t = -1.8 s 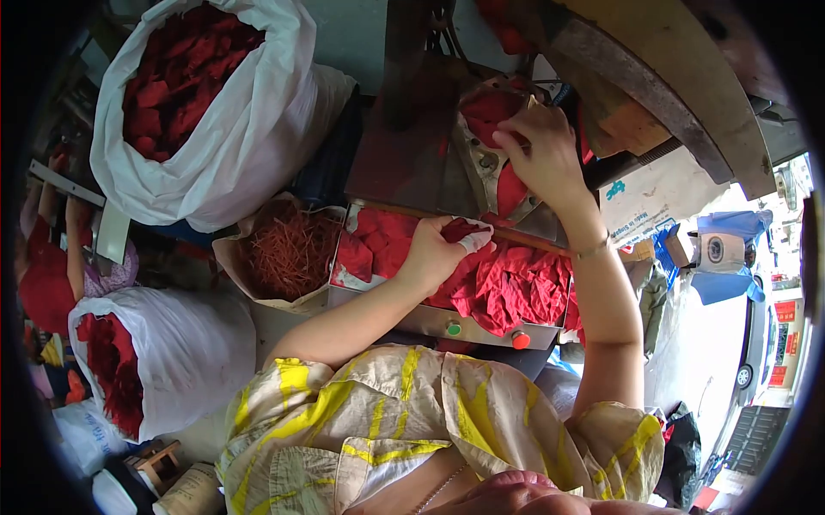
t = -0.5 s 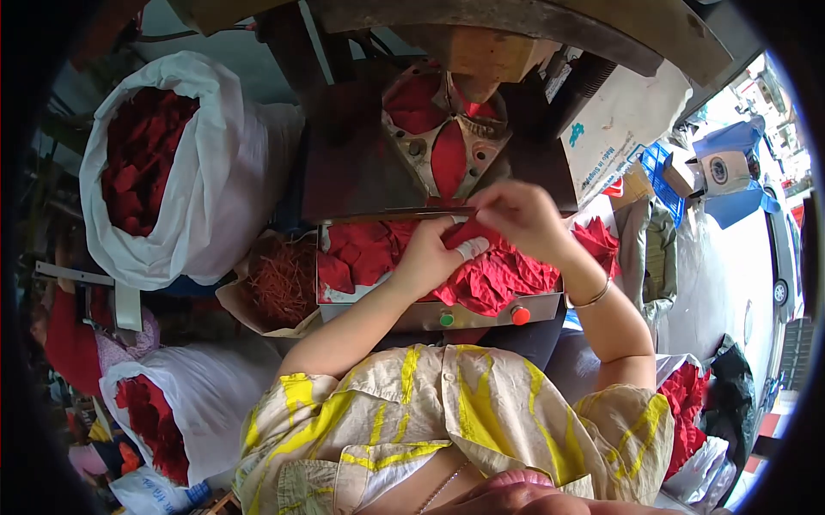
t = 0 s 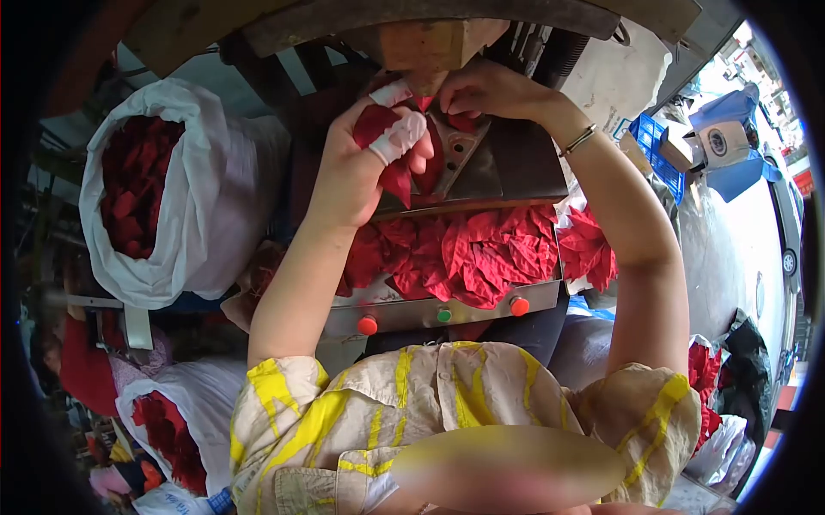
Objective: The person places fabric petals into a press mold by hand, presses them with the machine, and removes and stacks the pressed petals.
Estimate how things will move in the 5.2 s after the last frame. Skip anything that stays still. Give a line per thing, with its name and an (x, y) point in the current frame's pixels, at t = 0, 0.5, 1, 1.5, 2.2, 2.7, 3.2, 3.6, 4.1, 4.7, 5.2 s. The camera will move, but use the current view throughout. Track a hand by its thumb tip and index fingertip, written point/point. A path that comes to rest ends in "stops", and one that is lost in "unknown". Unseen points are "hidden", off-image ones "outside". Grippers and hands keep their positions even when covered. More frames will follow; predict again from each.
pressed red fabric flower: hidden hidden (496, 181) (487, 280) (511, 282) (517, 385) (487, 388) (606, 247) (579, 259) stops
red fabric petal: (387, 148) (365, 79) hidden hidden hidden hidden hidden hidden hidden hidden hidden
left hand: (414, 122)/(421, 97) (354, 114)/(349, 105) (375, 266)/(379, 234) (392, 297)/(392, 274) (382, 298)/(387, 280) (422, 245)/(437, 247) (436, 308)/(444, 315) (291, 278)/(290, 266) (258, 292)/(250, 285) (455, 244)/(453, 228) (450, 238)/(442, 232)
right hand: (450, 111)/(446, 109) (436, 19)/(427, 19) (559, 207)/(566, 190) (515, 276)/(516, 277) (537, 270)/(530, 271) (503, 294)/(493, 308) (453, 320)/(446, 323) (628, 219)/(628, 216) (486, 235)/(492, 219) (474, 230)/(478, 230) (464, 232)/(467, 224)

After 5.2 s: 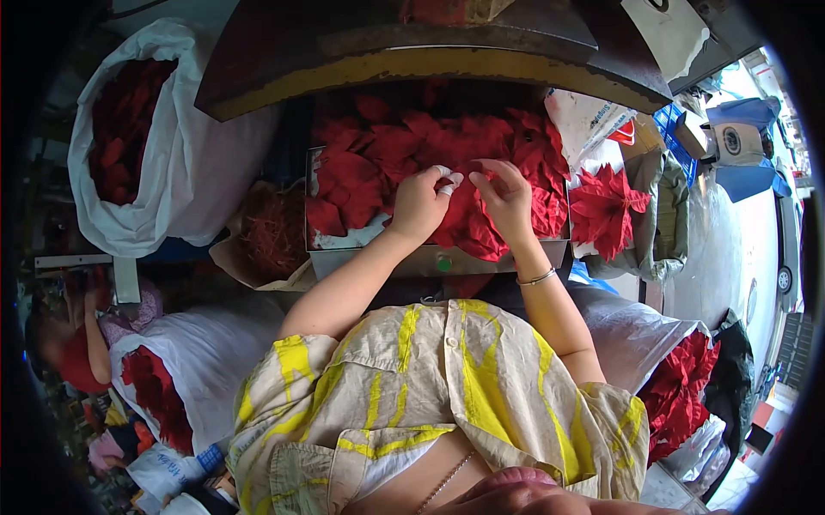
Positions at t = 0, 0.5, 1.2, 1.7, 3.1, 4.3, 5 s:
red fabric petal: (456, 196) (445, 182) (412, 115) (437, 79) (437, 85) stops
red fabric petal: hidden hidden (496, 166) (505, 96) hidden hidden hidden
left hand: (457, 180)/(449, 173) (439, 168)/(435, 155) (444, 121)/(427, 103) (427, 69)/(404, 36) (419, 166)/(434, 156) (417, 220)/(413, 206) (320, 224)/(333, 203)
right hand: (473, 175)/(477, 167) (490, 188)/(477, 170) (508, 179)/(498, 169) (542, 116)/(540, 104) (396, 14)/outside (409, 42)/(412, 35) (523, 46)/(520, 45)

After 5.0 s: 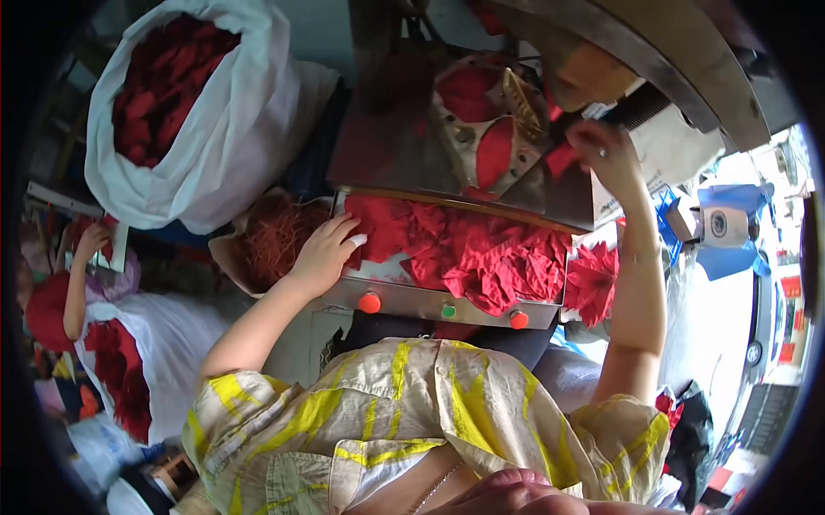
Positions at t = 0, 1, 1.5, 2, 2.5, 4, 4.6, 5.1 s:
pressed red fabric flower: hidden hidden hidden hidden hidden (509, 282) (535, 296) (521, 293)
red fabric petal: (562, 157) (529, 102) (529, 102) hidden hidden hidden hidden hidden
red fabric petal: hidden (466, 245) (561, 141) (551, 119) (535, 125) hidden hidden hidden
red fabric petal: hidden hidden (459, 204) (487, 85) (479, 70) hidden hidden hidden
left hand: (344, 250)/(363, 233) (476, 245)/(480, 238) (492, 201)/(498, 189) (521, 96)/(510, 94) (459, 99)/(450, 90) (408, 284)/(418, 266) (544, 282)/(544, 272) (532, 267)/(530, 259)
right hand: (575, 139)/(571, 135) (482, 247)/(486, 232) (553, 124)/(547, 117) (543, 116)/(540, 94) (541, 34)/(537, 25) (529, 291)/(529, 293) (581, 296)/(587, 295) (586, 308)/(570, 309)

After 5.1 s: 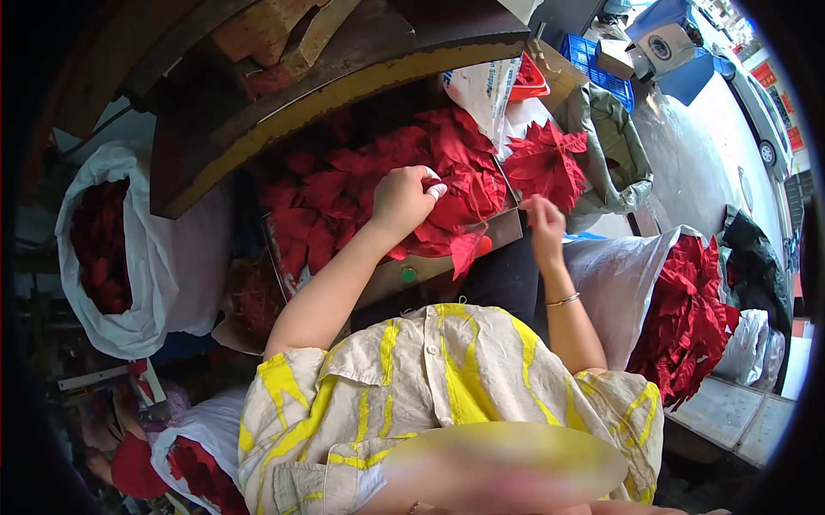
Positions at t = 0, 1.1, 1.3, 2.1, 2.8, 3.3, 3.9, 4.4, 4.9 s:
pressed red fabric flower: (454, 221) (450, 242) (471, 259) (521, 167) stops
red fabric petal: hidden hidden hidden hidden (389, 206) (394, 204) (355, 190) (329, 124) (330, 125)
red fabric petal: hidden hidden hidden hidden hidden hidden (398, 203) (399, 167) hidden
left hand: (440, 192)/(435, 186) (442, 204)/(452, 206) (410, 228)/(423, 227) (245, 302)/(238, 299) (383, 202)/(367, 191) (380, 192)/(370, 185) (356, 180)/(344, 174) (326, 109)/(301, 95) (318, 178)/(330, 162)
right hand: (534, 196)/(521, 206) (457, 197)/(446, 174) (470, 224)/(464, 221) (423, 177)/(434, 167) (392, 172)/(395, 169) (388, 174)/(390, 168) (406, 185)/(391, 183) (426, 167)/(424, 160) (311, 19)/(313, 12)

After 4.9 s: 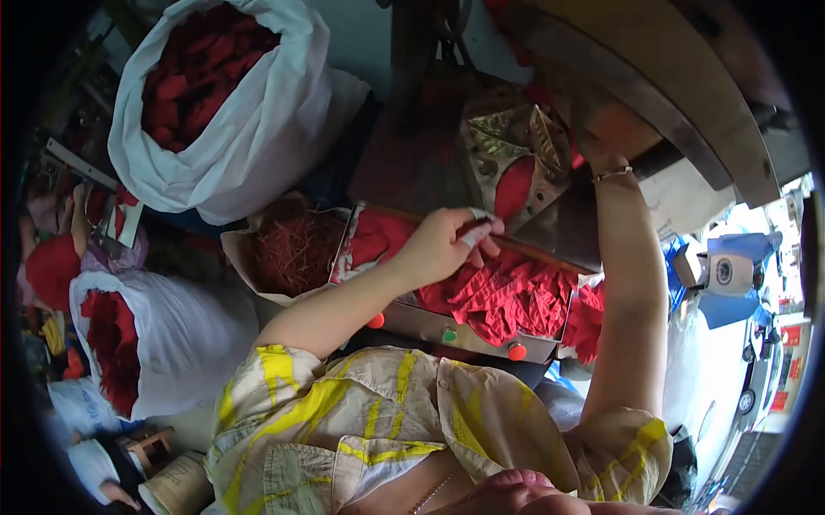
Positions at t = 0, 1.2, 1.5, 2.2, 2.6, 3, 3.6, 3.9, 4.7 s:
red fabric petal: hidden (481, 115) (490, 126) (507, 124) stops
red fabric petal: hidden (437, 224) (433, 247) (477, 234) (571, 149) (569, 141) stops
red fabric petal: hidden hidden hidden hidden (479, 248) (480, 237) (542, 239) (581, 212) (556, 164)
red fabric petal: hidden hidden hidden hidden hidden hidden (479, 121) (479, 130) (532, 148)
left hand: (485, 230)/(498, 222) (475, 229)/(478, 227) (464, 237)/(482, 230) (493, 247)/(499, 236) (493, 252)/(503, 247) (498, 242)/(499, 235) (465, 123)/(481, 100) (462, 128)/(482, 114) (572, 164)/(568, 151)
right hand: (555, 82)/(560, 76) (486, 153)/(504, 140) (518, 136)/(527, 140) (512, 229)/(522, 225) (572, 126)/(575, 109) (563, 151)/(571, 142) (573, 226)/(574, 219) (603, 198)/(602, 189) (564, 166)/(560, 143)

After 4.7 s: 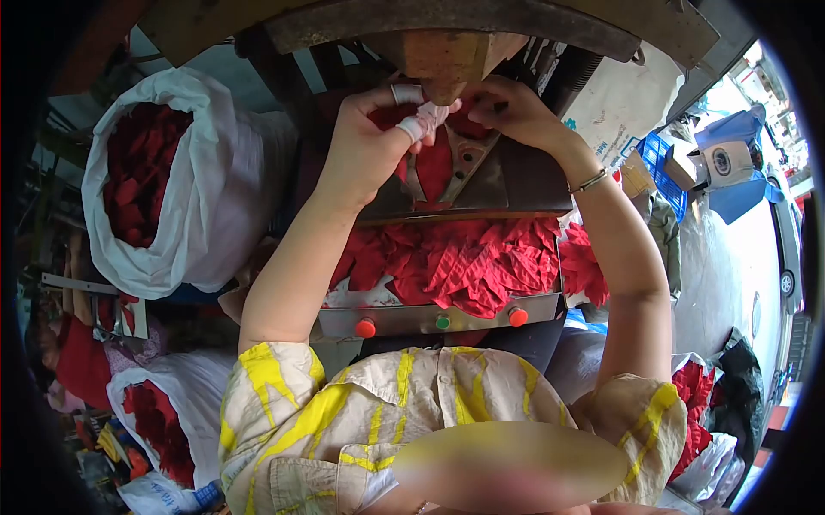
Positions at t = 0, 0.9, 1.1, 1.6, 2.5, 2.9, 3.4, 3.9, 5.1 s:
paper bag of red strips: (245, 286) (245, 286) (245, 286) (245, 286) (245, 286) (245, 286) (245, 286) (245, 286) (279, 320)
pressed red fabric flower: hidden (551, 250) (545, 281) (505, 265) (483, 308) (489, 285) (596, 260) (585, 262) (585, 262)
left hand: (438, 117)/(440, 104) (375, 291)/(376, 268) (378, 300)/(379, 278) (382, 300)/(381, 277) (467, 286)/(476, 275) (454, 294)/(465, 296) (285, 287)/(281, 278) (294, 302)/(277, 282) (336, 354)/(333, 341)
right hand: (474, 118)/(460, 98) (556, 260)/(550, 254) (538, 289)/(531, 286) (516, 284)/(519, 284) (464, 300)/(455, 316) (511, 279)/(490, 255) (632, 227)/(629, 217) (395, 274)/(383, 265) (356, 374)/(358, 372)

